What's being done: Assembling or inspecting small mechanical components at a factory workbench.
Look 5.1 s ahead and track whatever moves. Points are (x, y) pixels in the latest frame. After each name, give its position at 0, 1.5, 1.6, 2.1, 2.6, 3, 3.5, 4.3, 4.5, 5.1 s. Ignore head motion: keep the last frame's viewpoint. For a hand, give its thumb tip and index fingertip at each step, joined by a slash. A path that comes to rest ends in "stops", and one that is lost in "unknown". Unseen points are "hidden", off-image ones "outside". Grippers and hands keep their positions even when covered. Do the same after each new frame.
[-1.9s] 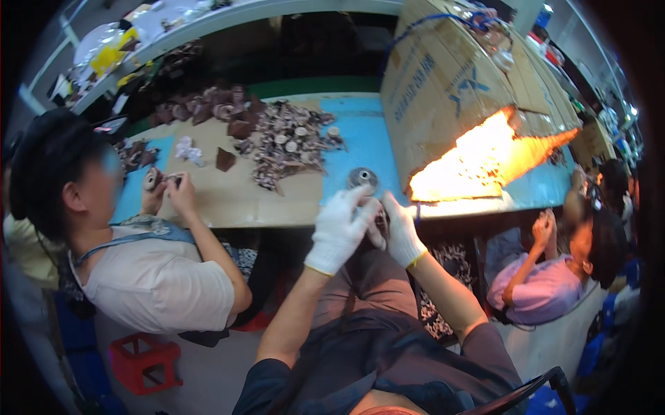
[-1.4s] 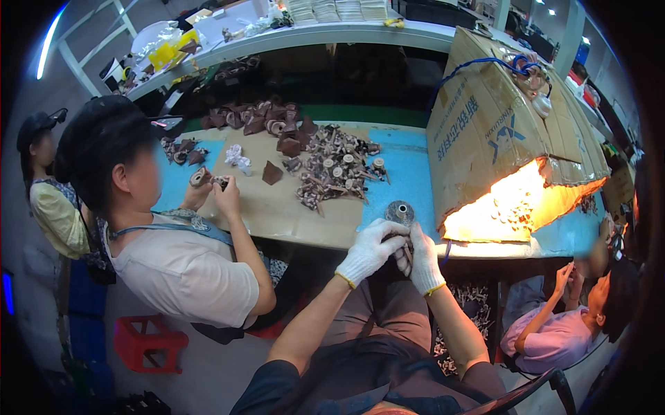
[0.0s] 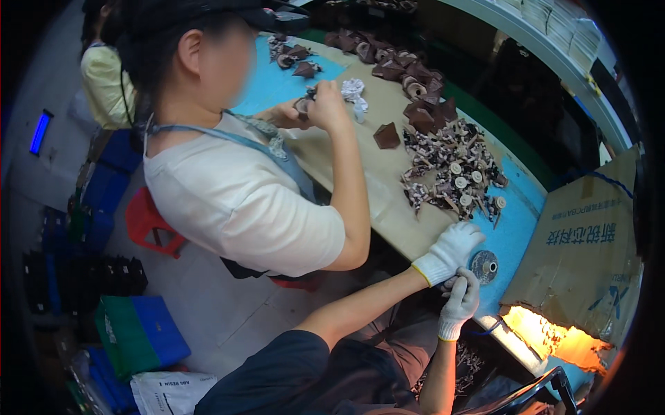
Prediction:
right hand: (463, 278)/(460, 269) (558, 272)/(556, 276) (557, 271)/(555, 275) (568, 291)/(564, 291) (495, 265)/(491, 263) (493, 260)/(491, 258) (458, 356)/(459, 356) (438, 366)/(449, 367) (436, 367)/(447, 365) (502, 272)/(514, 267)

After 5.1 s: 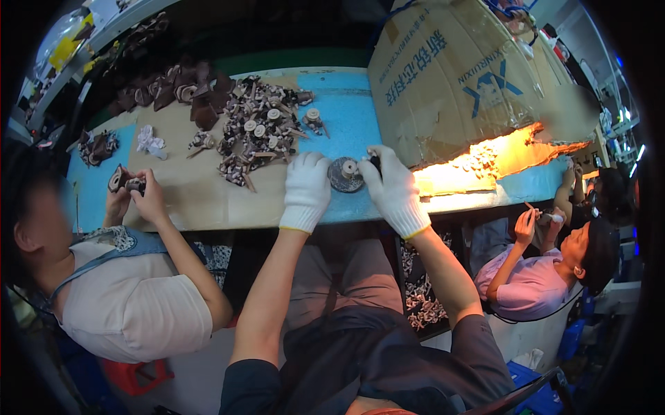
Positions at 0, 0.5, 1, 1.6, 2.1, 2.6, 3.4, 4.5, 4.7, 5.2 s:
small brown plastic figurine: (374, 163) (342, 163) hidden hidden hidden (340, 185) (354, 210) (346, 217) (301, 169) hidden
left hand: (323, 173)/(328, 162) (328, 168)/(330, 157) (353, 151)/(357, 144) (347, 149)/(353, 145) (335, 151)/(341, 146) (320, 168)/(341, 175) (346, 211)/(346, 200) (347, 223)/(341, 208) (294, 170)/(285, 160) (314, 160)/(316, 150)
right hand: (364, 165)/(375, 151) (346, 164)/(361, 157) (354, 175)/(356, 165) (352, 174)/(355, 166) (338, 172)/(340, 163) (343, 164)/(350, 159) (357, 200)/(359, 193) (356, 203)/(346, 206) (355, 216)/(344, 216) (352, 244)/(346, 246)

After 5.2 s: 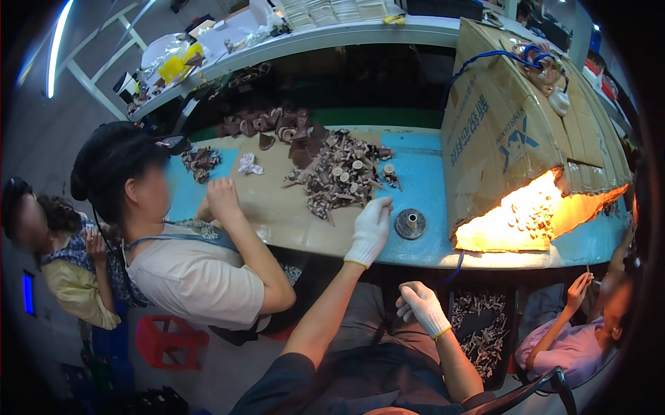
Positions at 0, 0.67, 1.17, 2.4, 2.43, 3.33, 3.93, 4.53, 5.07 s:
left hand: (388, 207)/(391, 198) (384, 216)/(393, 206) (385, 215)/(393, 203) (392, 217)/(396, 208) (397, 216)/(401, 207) stops
right hand: (407, 286)/(402, 288) (395, 301)/(390, 302) (411, 307)/(404, 310) (488, 187)/(492, 188) (489, 188)/(493, 189) (495, 190)/(499, 194) (487, 226)/(482, 229) (417, 215)/(418, 212) (440, 253)/(437, 246)

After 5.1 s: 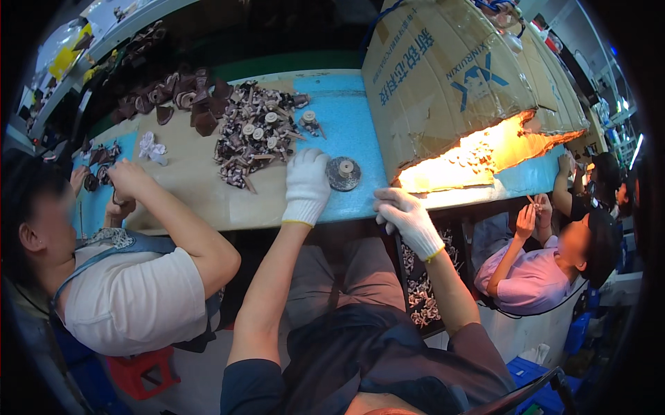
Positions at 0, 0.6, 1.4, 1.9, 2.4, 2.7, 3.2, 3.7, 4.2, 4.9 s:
small brown plastic figurine: hidden hidden hidden hidden hidden hidden hidden (415, 242) (355, 164) (345, 167)
left hand: (321, 168)/(327, 157) (317, 167)/(323, 157) (308, 162)/(316, 152) (309, 163)/(317, 153) (318, 164)/(324, 155) (316, 167)/(321, 158) (316, 167)/(322, 157) (348, 171)/(334, 153) (348, 173)/(342, 156) (342, 143)/(336, 129)
right hand: (382, 201)/(376, 193) (365, 197)/(361, 180) (423, 255)/(424, 246) (420, 264)/(421, 260) (426, 264)/(426, 258) (424, 268)/(426, 261) (420, 276)/(429, 267) (420, 232)/(411, 229) (356, 166)/(367, 140) (350, 163)/(352, 151)

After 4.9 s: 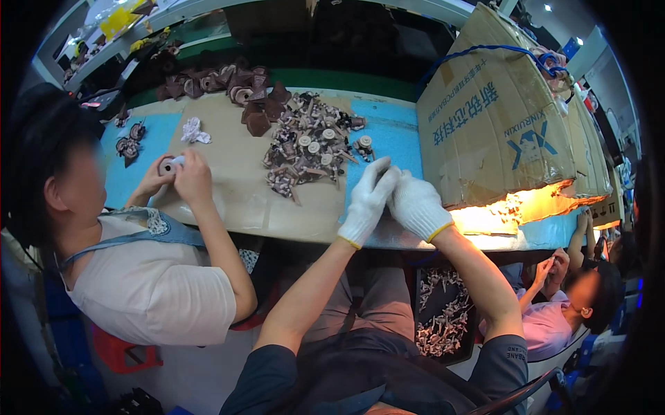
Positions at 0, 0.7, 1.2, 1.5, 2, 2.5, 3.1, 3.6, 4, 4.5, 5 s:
small beige plastic disc: (414, 221) (414, 221) (414, 221) (414, 221) (401, 219) (388, 217) (389, 195) hidden hidden hidden hidden
small brown plastic figurine: (391, 196) (382, 198) (338, 153) hidden hidden hidden hidden hidden hidden hidden hidden
small brown plastic figurine: hidden hidden hidden hidden hidden hidden (451, 287) (406, 199) (401, 196) (395, 193) (389, 190)
left hand: (392, 173)/(387, 158) (373, 178)/(391, 189) (345, 149)/(337, 139) (407, 208)/(410, 196) (408, 223)/(409, 215) (386, 223)/(382, 214) (389, 189)/(386, 190) (387, 188)/(386, 185) (383, 184)/(385, 181) (389, 174)/(392, 167) (366, 172)/(380, 182)
right hand: (394, 193)/(397, 181) (393, 182)/(395, 171) (414, 224)/(406, 217) (418, 279)/(415, 276) (429, 316)/(430, 316) (416, 273)/(426, 277) (445, 284)/(451, 282) (402, 195)/(418, 178) (392, 189)/(403, 175) (388, 194)/(392, 187) (400, 171)/(399, 169)

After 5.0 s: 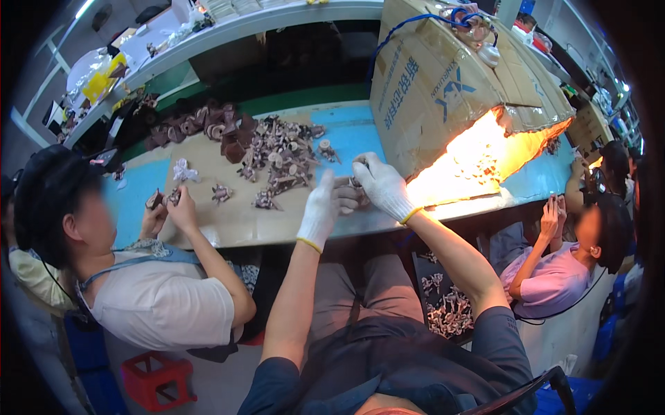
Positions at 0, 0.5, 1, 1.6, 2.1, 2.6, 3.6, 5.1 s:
small brown plastic figurine: (355, 184) (361, 196) (365, 205) (377, 234) (366, 177) (363, 185) (356, 204) (361, 209)
small brown plastic figurine: hidden hidden hidden (329, 202) (329, 202) (329, 202) (329, 202) (344, 209)
left hand: (331, 173)/(348, 179) (356, 198)/(359, 191) (360, 207)/(356, 196) (370, 224)/(366, 216) (349, 201)/(341, 185) (351, 164)/(349, 156) (343, 193)/(358, 198) (340, 212)/(339, 198)
right hand: (357, 163)/(360, 163) (365, 182)/(367, 177) (369, 186)/(364, 190) (373, 213)/(372, 208) (364, 167)/(371, 165) (362, 186)/(365, 182) (359, 189)/(361, 181) (360, 196)/(349, 189)

